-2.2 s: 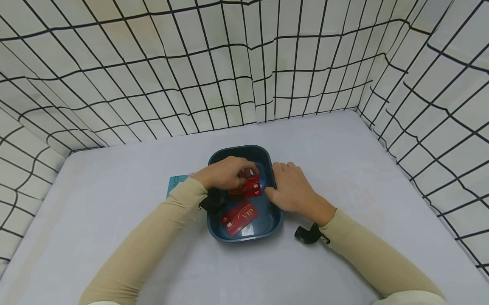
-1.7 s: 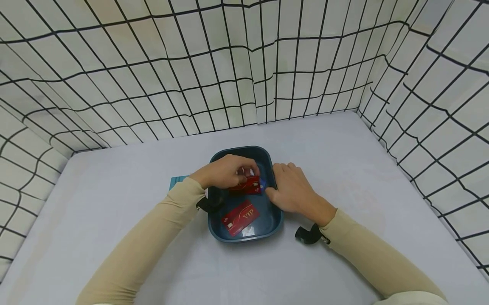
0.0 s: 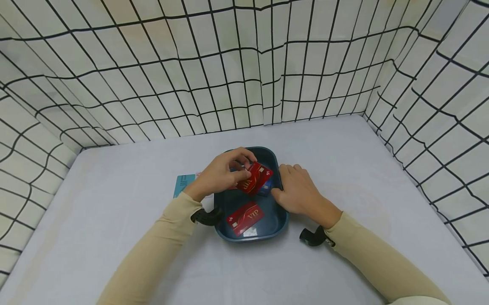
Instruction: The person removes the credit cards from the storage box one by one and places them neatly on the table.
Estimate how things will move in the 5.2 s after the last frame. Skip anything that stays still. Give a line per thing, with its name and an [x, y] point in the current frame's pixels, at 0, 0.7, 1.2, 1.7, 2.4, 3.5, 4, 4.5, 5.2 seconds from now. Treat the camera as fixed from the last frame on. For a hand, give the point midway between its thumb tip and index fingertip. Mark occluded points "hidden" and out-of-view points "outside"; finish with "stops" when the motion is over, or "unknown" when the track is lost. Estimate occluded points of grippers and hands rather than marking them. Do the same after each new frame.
red VIP card: [255, 178] [253, 174] [245, 171] [233, 168] [223, 172] [197, 164] [190, 163] [182, 161] [181, 163]
left hand: [244, 168] [235, 162] [227, 159] [213, 157] [204, 161] [179, 156] [172, 154] [163, 153] [164, 155]

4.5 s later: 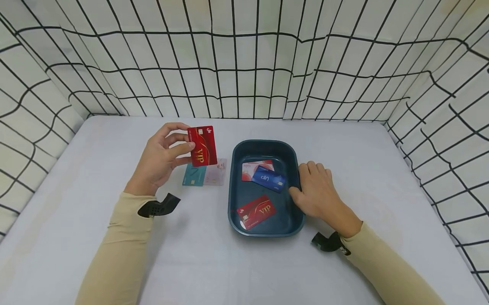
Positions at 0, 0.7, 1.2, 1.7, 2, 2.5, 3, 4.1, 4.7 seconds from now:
red VIP card: [202, 146] [200, 148] [194, 149] [191, 158] [189, 160] [180, 164] [176, 166] stops
left hand: [184, 135] [183, 137] [177, 139] [175, 148] [173, 151] [166, 154] [162, 155] stops

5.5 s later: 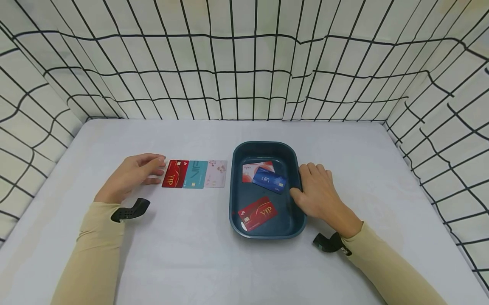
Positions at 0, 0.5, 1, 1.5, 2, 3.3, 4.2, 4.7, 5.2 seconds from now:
left hand: [158, 159] [161, 157] [179, 155] [192, 155] [208, 154] [250, 153] [266, 155] [271, 161] [270, 166]

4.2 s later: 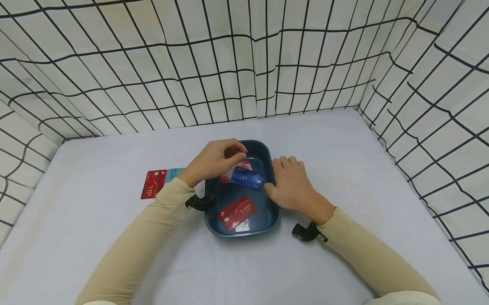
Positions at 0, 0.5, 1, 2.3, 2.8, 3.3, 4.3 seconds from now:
left hand: [237, 155] [243, 159] [244, 165] [248, 177] [248, 180] [248, 179] [245, 173]

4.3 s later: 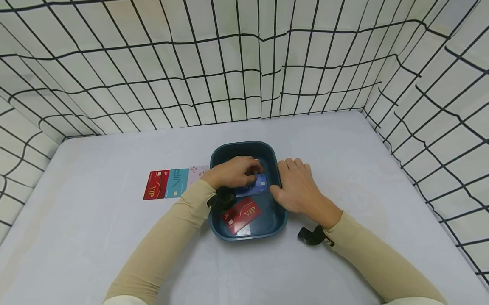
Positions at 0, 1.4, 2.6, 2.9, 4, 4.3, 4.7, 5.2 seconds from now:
blue VIP card: [251, 186] [252, 185] [254, 182] [255, 181] [245, 180] [239, 177] [232, 176] [221, 175]
left hand: [250, 175] [249, 172] [245, 170] [243, 170] [228, 168] [221, 165] [212, 163] [202, 162]

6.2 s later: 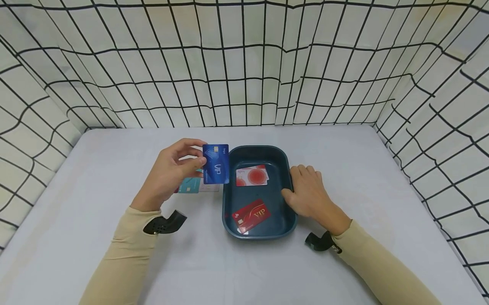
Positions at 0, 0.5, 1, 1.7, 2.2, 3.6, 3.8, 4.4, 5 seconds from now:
blue VIP card: [216, 164] [213, 162] [205, 159] [186, 167] [176, 167] [157, 174] [156, 175] [152, 175] [151, 176]
left hand: [197, 152] [194, 150] [186, 147] [168, 154] [158, 155] [143, 165] [141, 165] stops

